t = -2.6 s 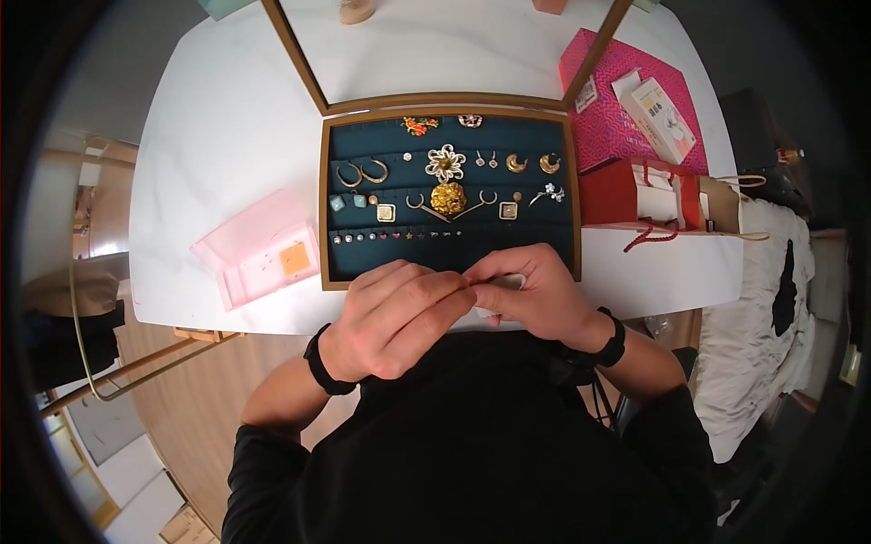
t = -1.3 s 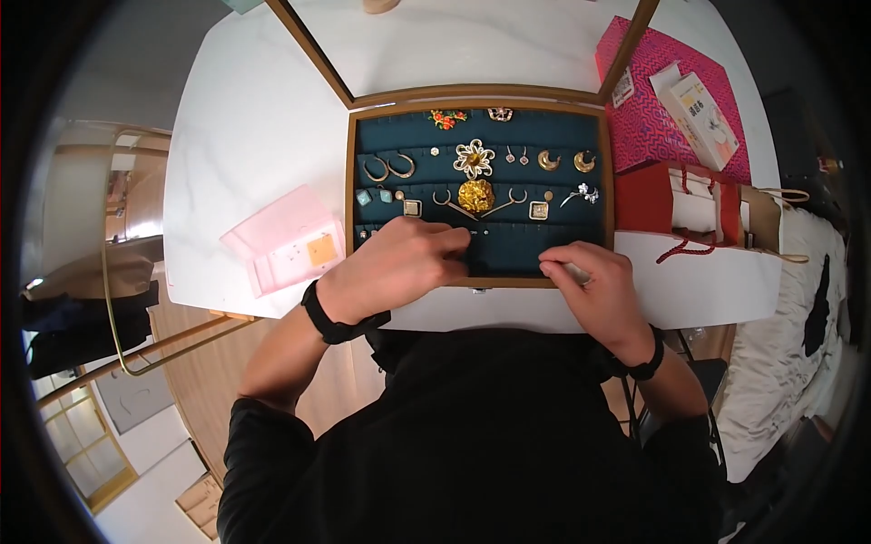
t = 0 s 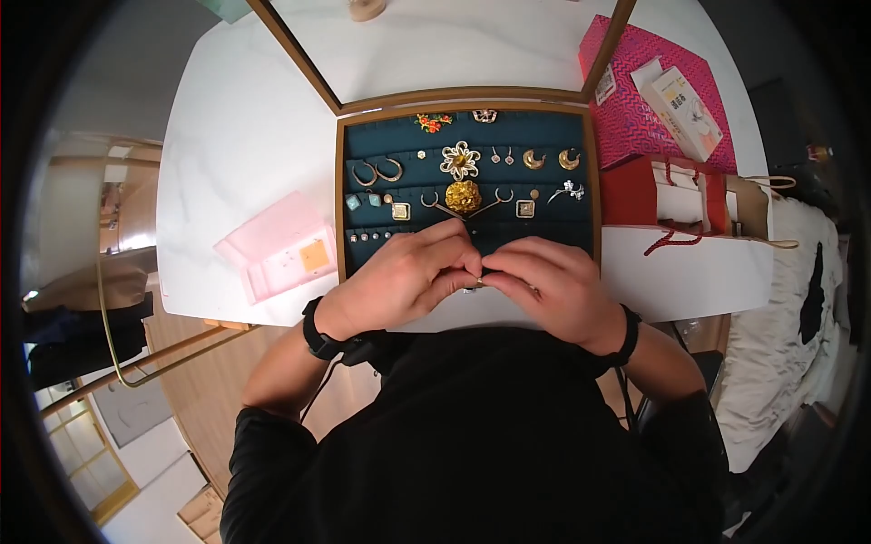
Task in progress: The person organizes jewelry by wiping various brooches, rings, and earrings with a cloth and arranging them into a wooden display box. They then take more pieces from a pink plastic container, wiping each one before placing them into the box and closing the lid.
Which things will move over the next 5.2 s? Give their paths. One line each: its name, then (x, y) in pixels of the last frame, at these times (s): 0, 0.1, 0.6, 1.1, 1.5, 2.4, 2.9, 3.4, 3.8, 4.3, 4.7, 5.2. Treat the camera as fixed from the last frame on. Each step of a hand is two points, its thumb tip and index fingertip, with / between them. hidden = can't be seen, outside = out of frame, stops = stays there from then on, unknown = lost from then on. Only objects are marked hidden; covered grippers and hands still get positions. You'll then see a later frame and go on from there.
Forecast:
small white wiping cloth: hidden hidden hidden hidden hidden hidden (528, 267) (516, 238) hidden hidden hidden hidden
tiny silver stud earring: (480, 279) (480, 280) (485, 313) (482, 322) (488, 310) (480, 313) (490, 260) (482, 233) (481, 233) (481, 233) (477, 235) (472, 233)
left hand: (470, 282)/(468, 272) (474, 282)/(472, 273) (483, 319)/(485, 313) (483, 327)/(485, 319) (479, 313)/(485, 307) (475, 315)/(476, 316) (439, 306)/(442, 296) (400, 315)/(397, 308) (397, 315)/(393, 308) (400, 315)/(396, 306) (380, 317)/(373, 309) (292, 294)/(286, 288)
right hand: (494, 278)/(493, 259) (493, 286)/(489, 269) (498, 322)/(488, 311) (491, 331)/(486, 319) (497, 319)/(494, 305) (490, 324)/(481, 311) (496, 273)/(496, 263) (490, 239)/(490, 228) (489, 238)/(487, 228) (490, 240)/(489, 229) (491, 240)/(489, 226) (448, 281)/(445, 271)

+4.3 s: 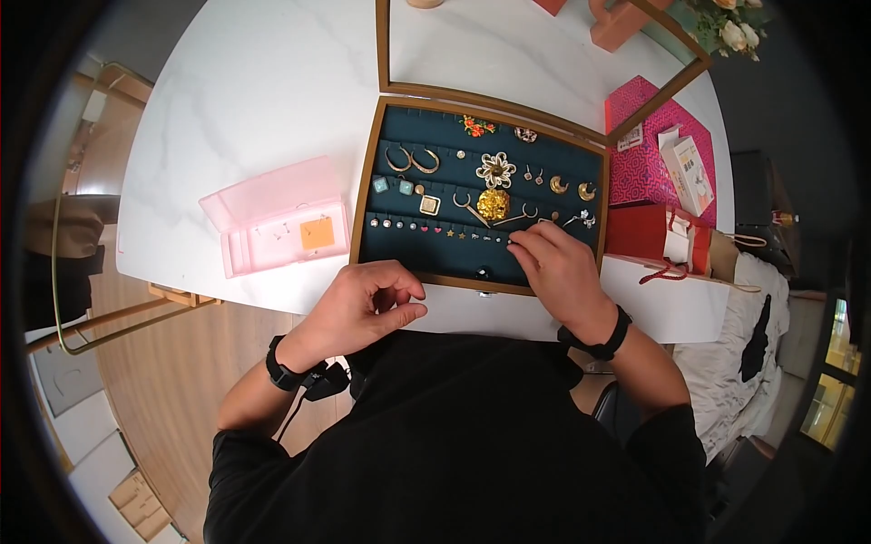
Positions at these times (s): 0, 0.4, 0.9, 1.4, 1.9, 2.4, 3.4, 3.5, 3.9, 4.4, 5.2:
tiny silver stud earring: hidden hidden hidden hidden hidden hidden hidden hidden (288, 250) (374, 306) (440, 288)
left hand: (418, 311)/(416, 301) (396, 310)/(389, 301) (284, 272)/(279, 264) (258, 257)/(260, 246) (266, 249)/(266, 245) (264, 249)/(270, 238) (266, 253)/(263, 254) (266, 251)/(263, 253) (283, 259)/(280, 253) (365, 307)/(374, 306) (270, 252)/(271, 244)
right hand: (514, 250)/(516, 240) (516, 250)/(519, 237) (476, 282)/(478, 272) unknown

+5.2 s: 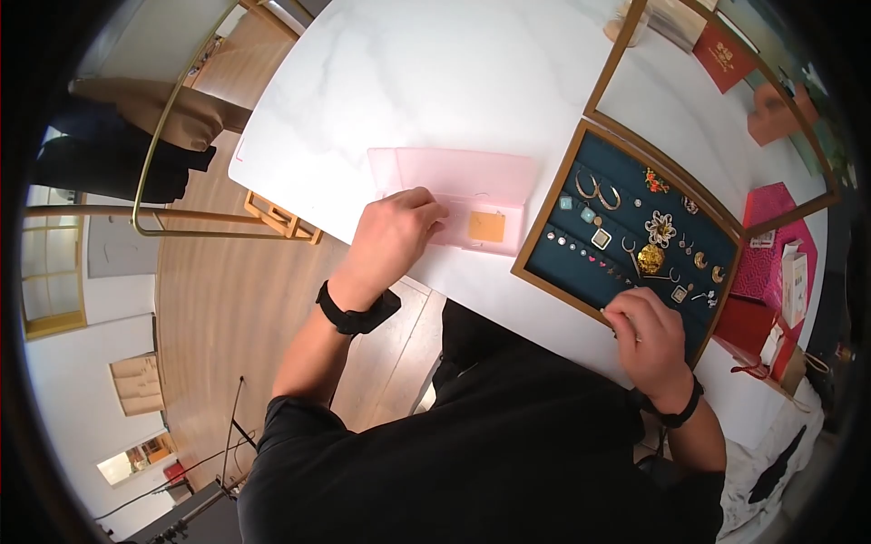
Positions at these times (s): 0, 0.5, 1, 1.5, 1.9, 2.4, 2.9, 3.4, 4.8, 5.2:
small white wiping cloth: hidden hidden (674, 337) (691, 364) (693, 371) (692, 356) (687, 359) (693, 358) (677, 356) (676, 355)
tiny silver stud earring: (599, 319) (626, 320) (646, 327) (675, 357) hidden hidden hidden hidden hidden hidden
left hand: (434, 222)/(439, 214) (433, 218)/(436, 216) (602, 310)/(613, 303) (674, 358)/(684, 353) (668, 354)/(689, 350) (660, 348)/(687, 340) (662, 355)/(681, 350) (675, 345)/(686, 344) (663, 344)/(677, 341) (669, 342)/(684, 334)
right hand: (612, 311)/(614, 308) (634, 320)/(638, 318) (649, 327)/(650, 326) (672, 354)/(670, 350) (671, 355)/(673, 350) (667, 347)/(667, 342) (662, 351)/(661, 345) (679, 345)/(670, 338) (666, 339)/(659, 330) (669, 339)/(662, 325)

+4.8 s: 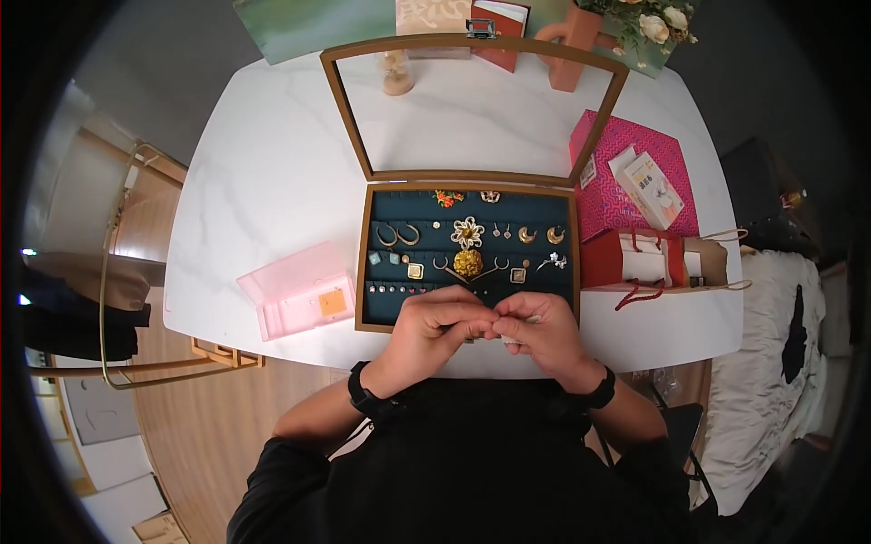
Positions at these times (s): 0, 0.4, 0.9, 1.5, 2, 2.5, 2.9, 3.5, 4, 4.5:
small white wiping cloth: (517, 330) (516, 330) (532, 320) (531, 334) (522, 352) (531, 307) (524, 299) (517, 303) hidden hidden
tiny silver stud earring: hidden hidden hidden (491, 330) (489, 339) (502, 301) (498, 293) stops
left hand: (485, 328)/(496, 319) (489, 324)/(497, 310) (490, 332)/(498, 323) (484, 335)/(490, 332) (480, 340)/(486, 336) (455, 328)/(458, 311) (443, 334)/(445, 321) (442, 336)/(444, 323) (446, 337)/(448, 320) (466, 350)/(462, 316)
right hand: (492, 322)/(485, 317) (496, 320)/(487, 312) (494, 328)/(496, 320) (494, 337)/(494, 325) (496, 345)/(495, 335) (507, 305)/(509, 298) (504, 297)/(504, 289) (500, 301)/(499, 292) (500, 306)/(501, 294) (477, 356)/(471, 344)

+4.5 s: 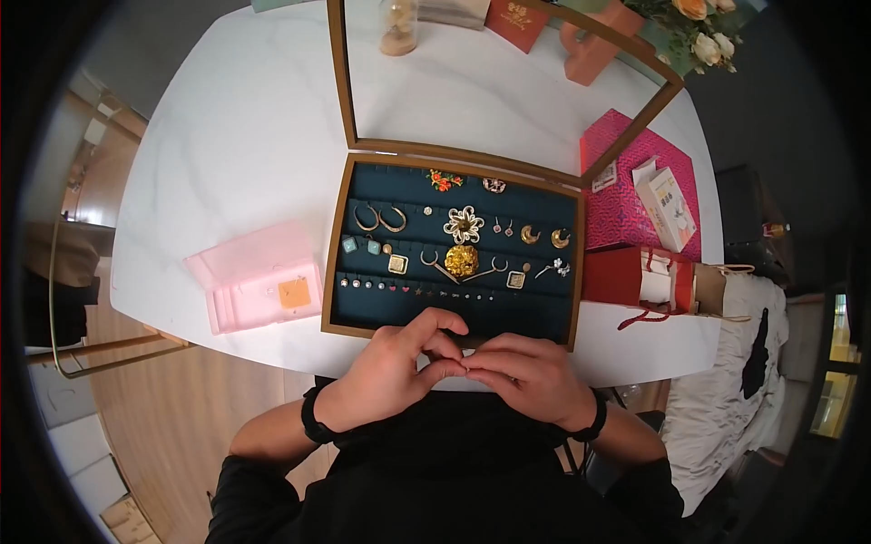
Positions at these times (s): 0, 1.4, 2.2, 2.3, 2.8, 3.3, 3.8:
tiny silver stud earring: (463, 363) (500, 299) (500, 299) (499, 299) (486, 301) hidden hidden
left hand: (459, 367)/(459, 330) (409, 352)/(407, 319) (403, 352)/(399, 319) (399, 351)/(394, 320) (234, 314)/(232, 309) (246, 306)/(245, 296) (255, 307)/(259, 294)
right hand: (472, 376)/(467, 363) (507, 307)/(507, 298) (506, 309)/(507, 298) (508, 309)/(509, 297) (474, 346)/(471, 337) (401, 354)/(385, 344) (343, 321)/(326, 306)

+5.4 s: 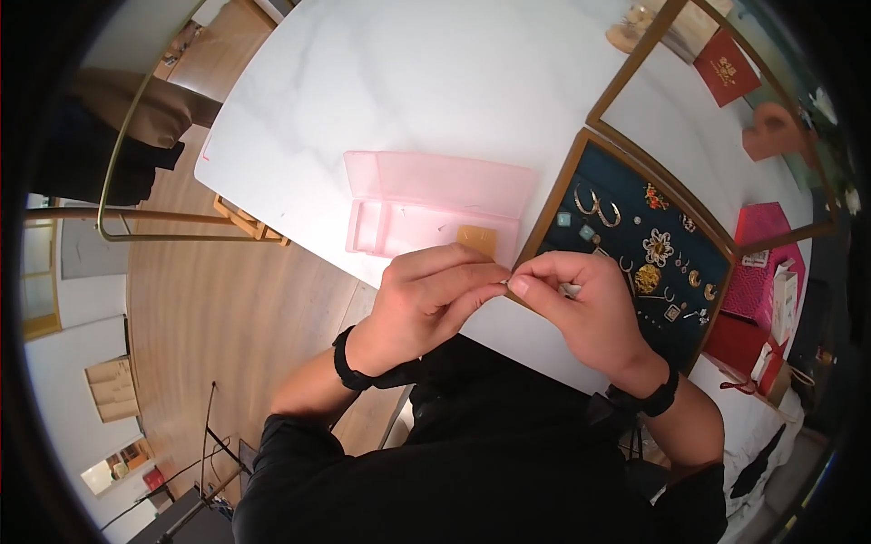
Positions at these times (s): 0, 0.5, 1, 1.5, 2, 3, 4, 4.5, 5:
small white wiping cloth: (569, 290) (596, 305) (601, 337) (648, 352) (646, 354) (642, 358) (686, 366) (681, 357) hidden
tiny silver stud earring: (506, 283) (527, 293) (540, 318) (598, 335) (598, 337) (599, 340) (673, 334) (668, 329) (665, 329)
left hand: (498, 289)/(503, 273) (513, 297)/(520, 290) (531, 327)/(539, 319) (383, 224)/(386, 210) (394, 223)/(403, 213) (415, 209)/(415, 205) (549, 292)/(555, 285) (561, 311)/(570, 308) (561, 312)/(569, 309)
right hand: (515, 284)/(509, 282) (539, 294)/(533, 284) (546, 322)/(551, 313) (602, 339)/(605, 332) unknown

